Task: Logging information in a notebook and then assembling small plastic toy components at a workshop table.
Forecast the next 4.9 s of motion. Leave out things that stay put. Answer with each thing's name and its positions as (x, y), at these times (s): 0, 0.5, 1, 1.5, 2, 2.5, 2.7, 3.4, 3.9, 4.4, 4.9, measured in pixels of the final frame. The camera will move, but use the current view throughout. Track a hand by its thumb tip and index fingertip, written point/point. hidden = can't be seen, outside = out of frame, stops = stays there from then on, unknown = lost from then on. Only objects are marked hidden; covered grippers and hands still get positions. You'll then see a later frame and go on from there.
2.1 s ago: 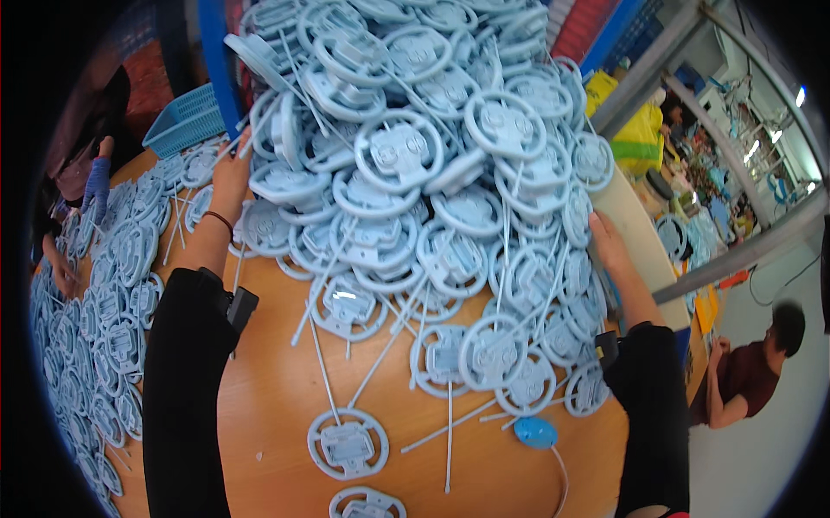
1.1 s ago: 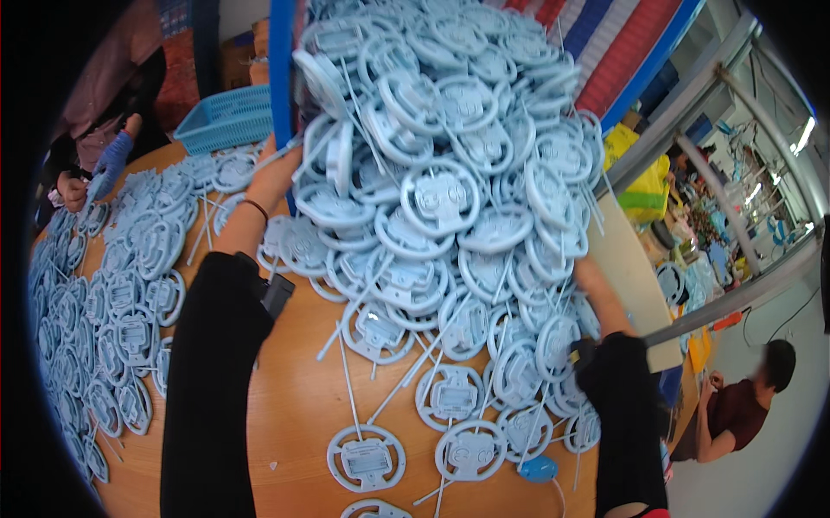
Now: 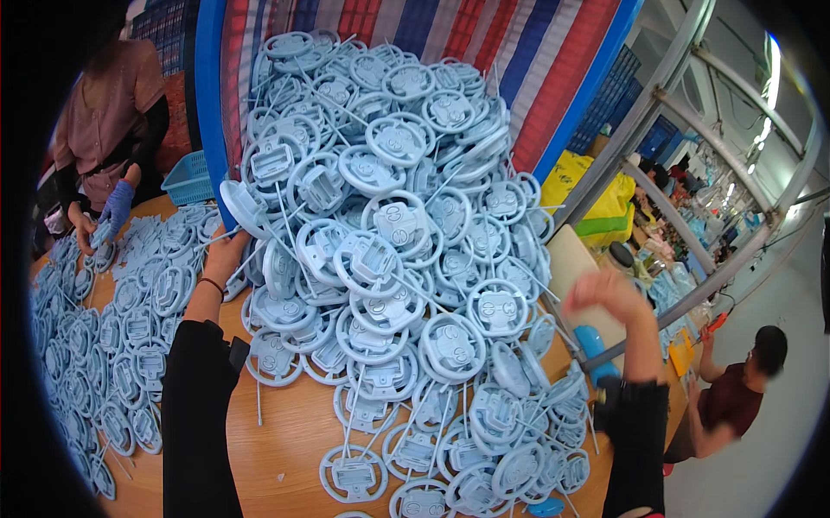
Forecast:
blue crate with striped lining: (415, 91) (389, 146) (375, 156) (389, 158) (397, 158) (470, 182) outside stops
light blue toy steering wheel remote: (245, 208) (245, 208) (245, 208) (245, 208) (245, 208) (205, 425) (229, 472) (258, 509) outside (260, 510) (260, 510)
left hand: (248, 231)/(246, 223) (258, 227)/(255, 226) (246, 235)/(242, 238) (229, 259)/(229, 261) (217, 338)/(220, 333) (237, 326)/(242, 316) (245, 380)/(250, 367) (244, 448)/(238, 429) (252, 486)/(246, 468) outside/(368, 466) (491, 491)/(485, 407)
right hand: (579, 293)/(572, 299) (575, 151)/(581, 159) (554, 174)/(554, 180) (561, 212)/(570, 219) (572, 242)/(583, 239) (584, 285)/(586, 276) (581, 278)/(573, 282) (526, 313)/(523, 313) (558, 313)/(553, 308) outside/(474, 515) (579, 300)/(581, 292)

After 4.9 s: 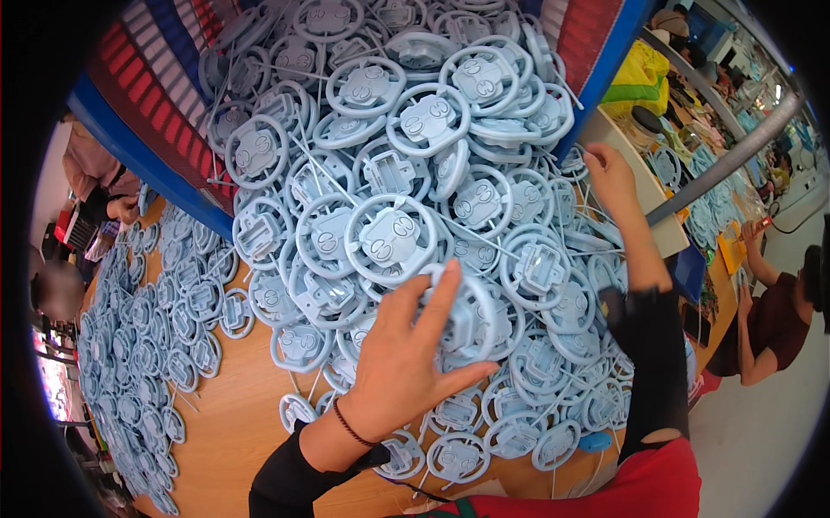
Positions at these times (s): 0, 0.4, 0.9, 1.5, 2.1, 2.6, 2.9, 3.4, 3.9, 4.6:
test probe cable with red and blue leads: (431, 495) (431, 495) (431, 495) (431, 495) (444, 502) outside outside outside outside (444, 468)
light blue toy steering wheel remote: (297, 413) (297, 413) (297, 413) (297, 413) (297, 406) (359, 507) outside outside (386, 510) hidden
left hand: (479, 369)/(450, 266) (335, 363)/(339, 327) (293, 455)/(283, 439) (354, 471)/(349, 461) (300, 417)/(289, 401) (334, 507)/(341, 493) outside/(374, 504) outside/(365, 507) (352, 504)/(377, 489) (412, 455)/(391, 426)
right hand: (588, 154)/(591, 147) (586, 160)/(580, 169) (664, 145)/(657, 128) (472, 443)/(465, 432) (450, 505)/(445, 494) outside outside outside outside/(433, 512) (449, 477)/(459, 465)

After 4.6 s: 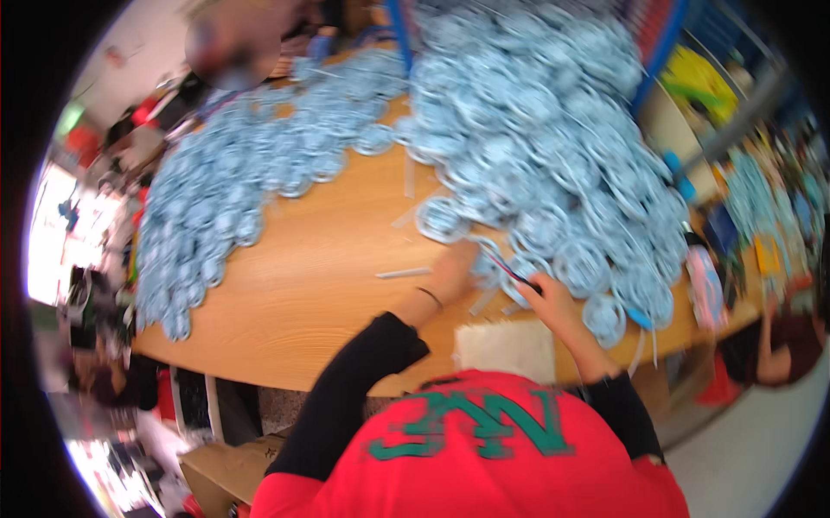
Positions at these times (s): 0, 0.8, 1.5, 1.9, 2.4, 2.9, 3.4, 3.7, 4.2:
test probe cable with red and blue leads: (519, 277) (502, 247) (487, 293) (482, 296) (482, 294) (483, 296) (491, 293) (494, 293) (481, 296)
light blue toy steering wheel remote: (482, 263) (464, 233) (450, 274) (447, 275) (446, 272) (446, 278) (453, 270) (461, 273) (450, 277)
left hand: (483, 283)/(478, 246) (441, 247)/(448, 241) (425, 267)/(440, 260) (414, 262)/(440, 259) (413, 259)/(438, 258) (418, 265)/(439, 262) (425, 254)/(449, 258) (431, 257)/(458, 259) (421, 263)/(444, 260)
right hand: (520, 288)/(528, 288) (515, 256)/(516, 256) (496, 298)/(504, 294) (488, 303)/(497, 299) (487, 300)/(496, 296) (487, 303)/(494, 300) (498, 299)/(505, 297) (498, 299)/(504, 299) (486, 303)/(492, 301)

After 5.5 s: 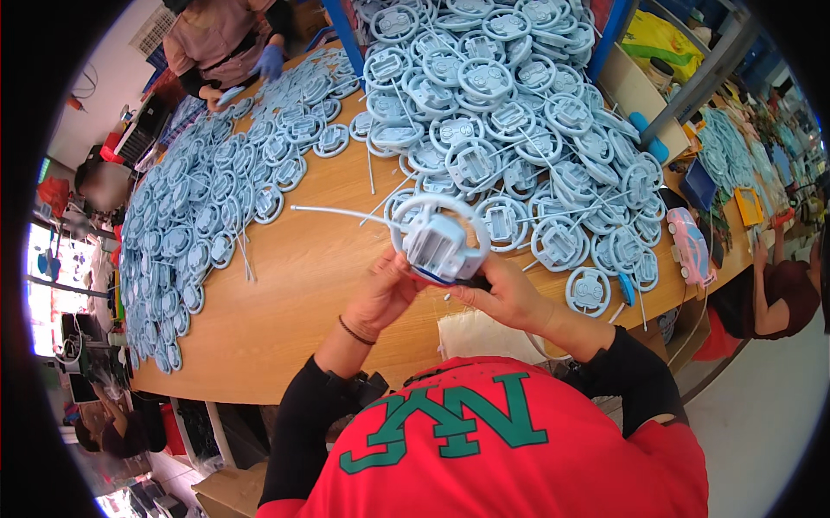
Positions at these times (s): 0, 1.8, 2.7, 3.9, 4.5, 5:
test probe cable with red and blue leads: (464, 281) (455, 310) (448, 329) (550, 343) (515, 316) (514, 310)
light blue toy steering wheel remote: (438, 240) (422, 284) (382, 287) hidden hidden hidden
light blue toy steering wheel remote: (587, 291) (587, 291) (587, 291) (515, 327) (476, 272) (473, 273)
left hand: (399, 251)/(425, 236) (387, 270)/(416, 261) (356, 271)/(378, 268) (512, 331)/(524, 318) (454, 266)/(468, 266) (455, 262)/(479, 264)
right hand: (455, 295)/(457, 265) (465, 317)/(473, 312) (456, 339)/(467, 330) (548, 352)/(560, 342) (526, 326)/(535, 320) (523, 318)/(532, 317)

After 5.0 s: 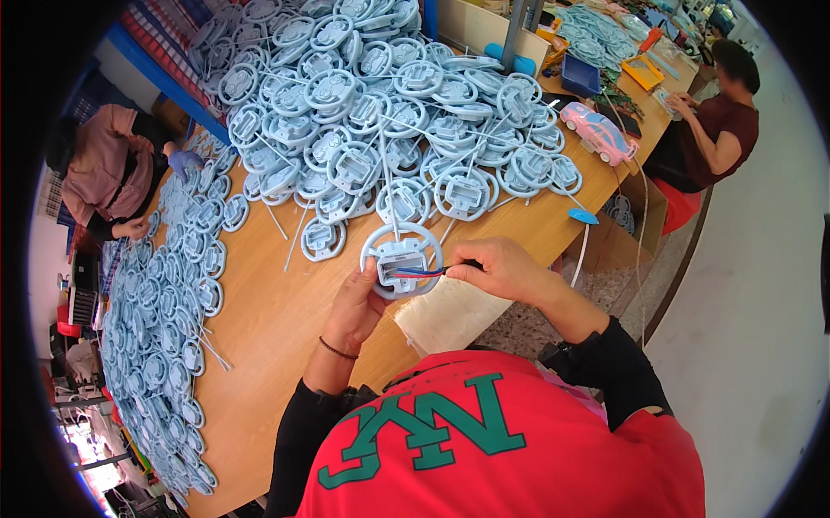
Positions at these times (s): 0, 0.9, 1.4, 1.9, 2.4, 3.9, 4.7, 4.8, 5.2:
test probe cable with red and blue leads: (441, 271) (419, 266) (431, 261) (416, 271) (414, 288) (419, 280) (407, 280) (412, 276) (449, 224)
light blue toy steering wheel remote: (401, 260) (354, 262) hidden hidden hidden hidden hidden hidden hidden
light blue toy steering wheel remote: (323, 238) (323, 238) (324, 235) (336, 270) (378, 287) (382, 271) (372, 272) (354, 272) hidden
left hand: (367, 257)/(393, 248) (312, 260)/(332, 246) (334, 242)/(303, 225) (345, 285)/(322, 274) (366, 297)/(347, 272) (349, 276)/(365, 264) (339, 272)/(357, 262) (322, 273)/(337, 262) (333, 233)/(341, 227)
right hand: (452, 273)/(462, 268) (429, 269)/(440, 265) (444, 264)/(452, 261) (425, 273)/(436, 268) (423, 288)/(434, 282) (431, 283)/(437, 274) (416, 285)/(425, 278) (420, 280)/(430, 274) (459, 227)/(470, 226)

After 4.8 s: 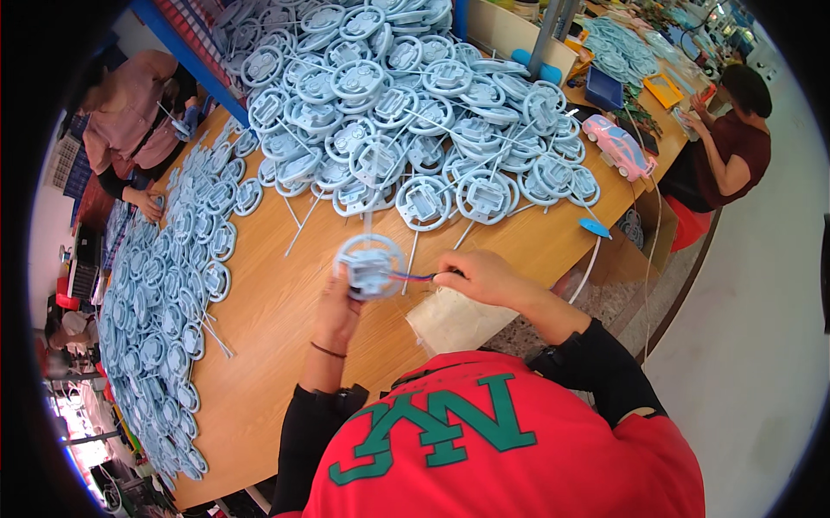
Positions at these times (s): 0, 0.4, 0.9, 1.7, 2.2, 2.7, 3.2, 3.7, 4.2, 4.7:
test probe cable with red and blue leads: (431, 276) (469, 226) (565, 193) (607, 248) (502, 289) (489, 292) (484, 295) (461, 289) (490, 269) (481, 271)
light blue toy steering wheel remote: (423, 202) (423, 202) (427, 210) (436, 280) (454, 258) (453, 270) (452, 272) (428, 271) hidden hidden
left hand: (337, 265)/(352, 255) (350, 225)/(358, 219) (425, 209)/(412, 195) (401, 260)/(418, 258) (422, 252)/(431, 245) (415, 259)/(432, 251) (414, 255)/(443, 253) (395, 258)/(411, 251) (290, 188)/(288, 187) (305, 176)/(298, 170)
right hand: (439, 280)/(448, 275) (479, 230)/(489, 229) (581, 204)/(587, 207) (620, 258)/(622, 259) (518, 296)/(527, 294) (500, 299)/(508, 295) (495, 302)/(501, 299) (471, 293)/(478, 289) (500, 274)/(505, 274) (492, 275)/(498, 275)

